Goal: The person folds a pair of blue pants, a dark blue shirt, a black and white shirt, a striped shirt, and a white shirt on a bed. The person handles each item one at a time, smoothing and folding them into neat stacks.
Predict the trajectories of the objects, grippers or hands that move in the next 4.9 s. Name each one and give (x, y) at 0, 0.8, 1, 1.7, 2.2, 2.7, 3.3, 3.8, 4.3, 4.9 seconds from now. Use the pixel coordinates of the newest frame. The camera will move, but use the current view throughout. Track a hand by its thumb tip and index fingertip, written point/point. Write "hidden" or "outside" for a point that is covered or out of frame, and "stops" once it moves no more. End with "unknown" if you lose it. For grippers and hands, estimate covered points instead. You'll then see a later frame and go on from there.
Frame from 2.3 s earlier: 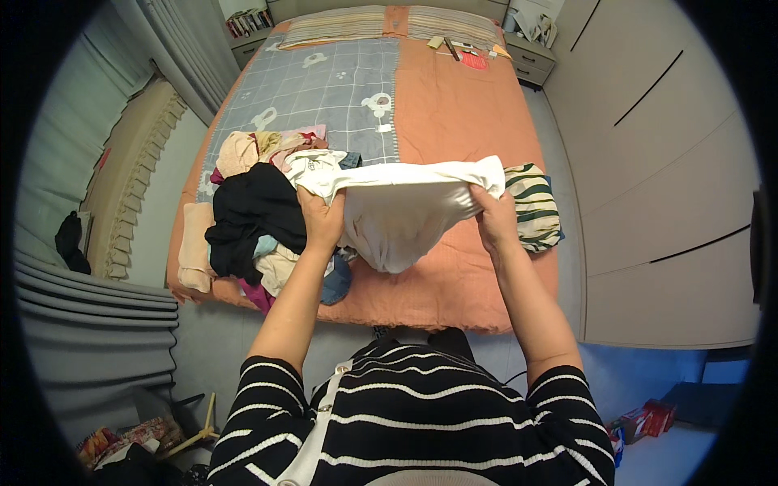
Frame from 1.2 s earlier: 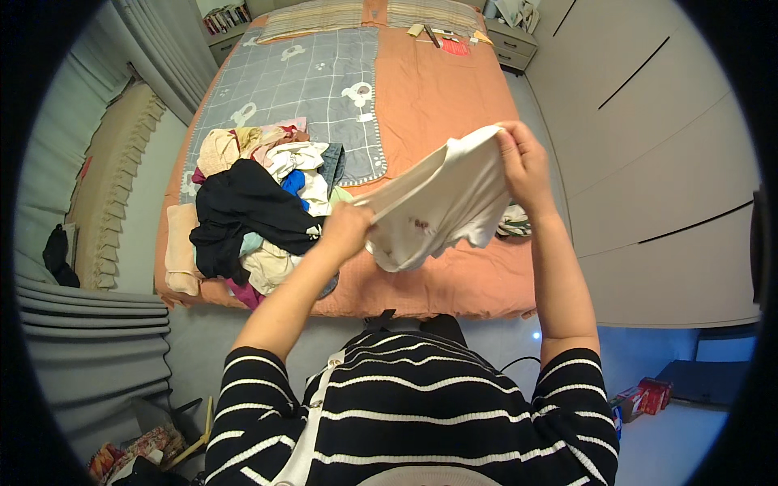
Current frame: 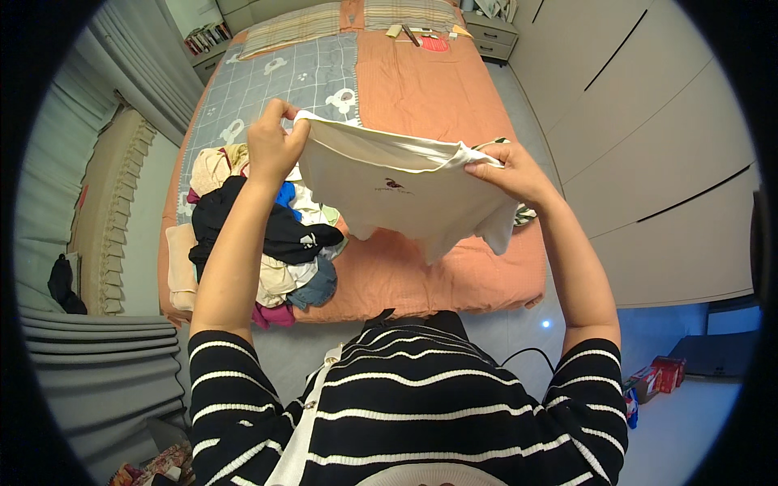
white T-shirt: (407, 194) (422, 205) (448, 215) (412, 220) (404, 235) (412, 230) (415, 224) (398, 222) (402, 235) (392, 236)
left hand: (303, 116)/(292, 117) (304, 187)/(305, 180) (329, 218)/(318, 216) (359, 172)/(350, 169) (359, 222)/(350, 214) (384, 231)/(384, 226) (382, 208)/(383, 215) (303, 169)/(299, 174) (338, 210)/(320, 207) (352, 296)/(332, 291)
right hand: (469, 170)/(471, 170) (556, 170)/(554, 169) (569, 185)/(569, 186) (449, 159)/(455, 154) (395, 229)/(396, 229) (393, 213)/(393, 217) (401, 209)/(395, 214) (444, 216)/(445, 217) (468, 202)/(468, 208) (408, 214)/(411, 197)

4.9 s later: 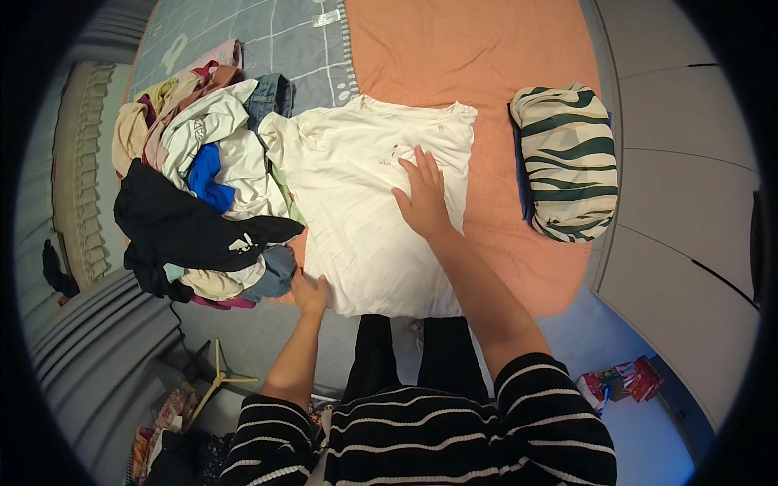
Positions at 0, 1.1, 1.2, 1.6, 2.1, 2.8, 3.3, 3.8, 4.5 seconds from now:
white T-shirt: (379, 209) (370, 215) (371, 207) (364, 209) (379, 210) (366, 208) (359, 208) (356, 208) (395, 205)
left hand: (323, 278)/(298, 267) (302, 308)/(298, 316) (300, 307)/(293, 313) (387, 301)/(375, 288) (426, 331)/(419, 324) (405, 324)/(395, 319) (314, 281)/(304, 278) (319, 289)/(299, 283) (386, 327)/(381, 310)
right hand: (404, 188)/(413, 161) (413, 336)/(416, 318) (389, 347)/(392, 333) (426, 160)/(426, 142) (528, 129)/(522, 118) (435, 136)/(437, 119) (382, 156)/(381, 143) (282, 136)/(287, 118) (455, 138)/(463, 126)

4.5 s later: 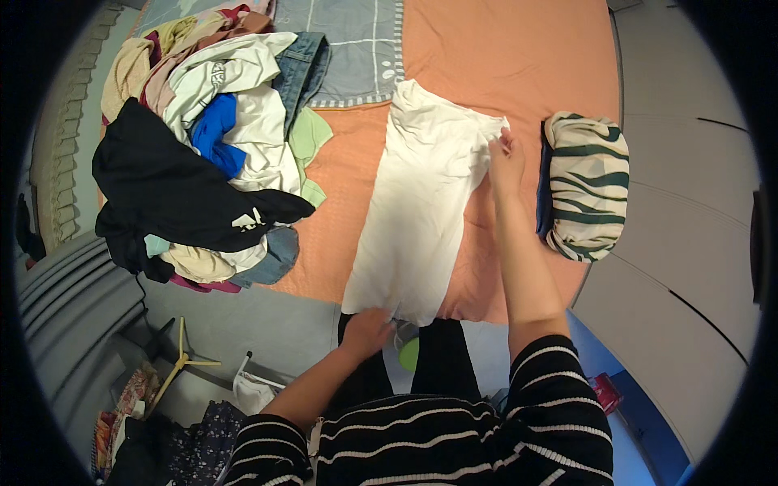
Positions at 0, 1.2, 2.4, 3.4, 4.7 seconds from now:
white T-shirt: (419, 200) (421, 179) (423, 231) (416, 230) (480, 250)
left hand: (388, 326)/(384, 308) (377, 230)/(368, 227) (395, 297)/(393, 294) (371, 298)/(361, 291) (452, 224)/(447, 215)
right hand: (491, 145)/(499, 134) (443, 235)/(444, 234) (440, 290)/(441, 293) (429, 309)/(436, 301) (515, 265)/(509, 249)

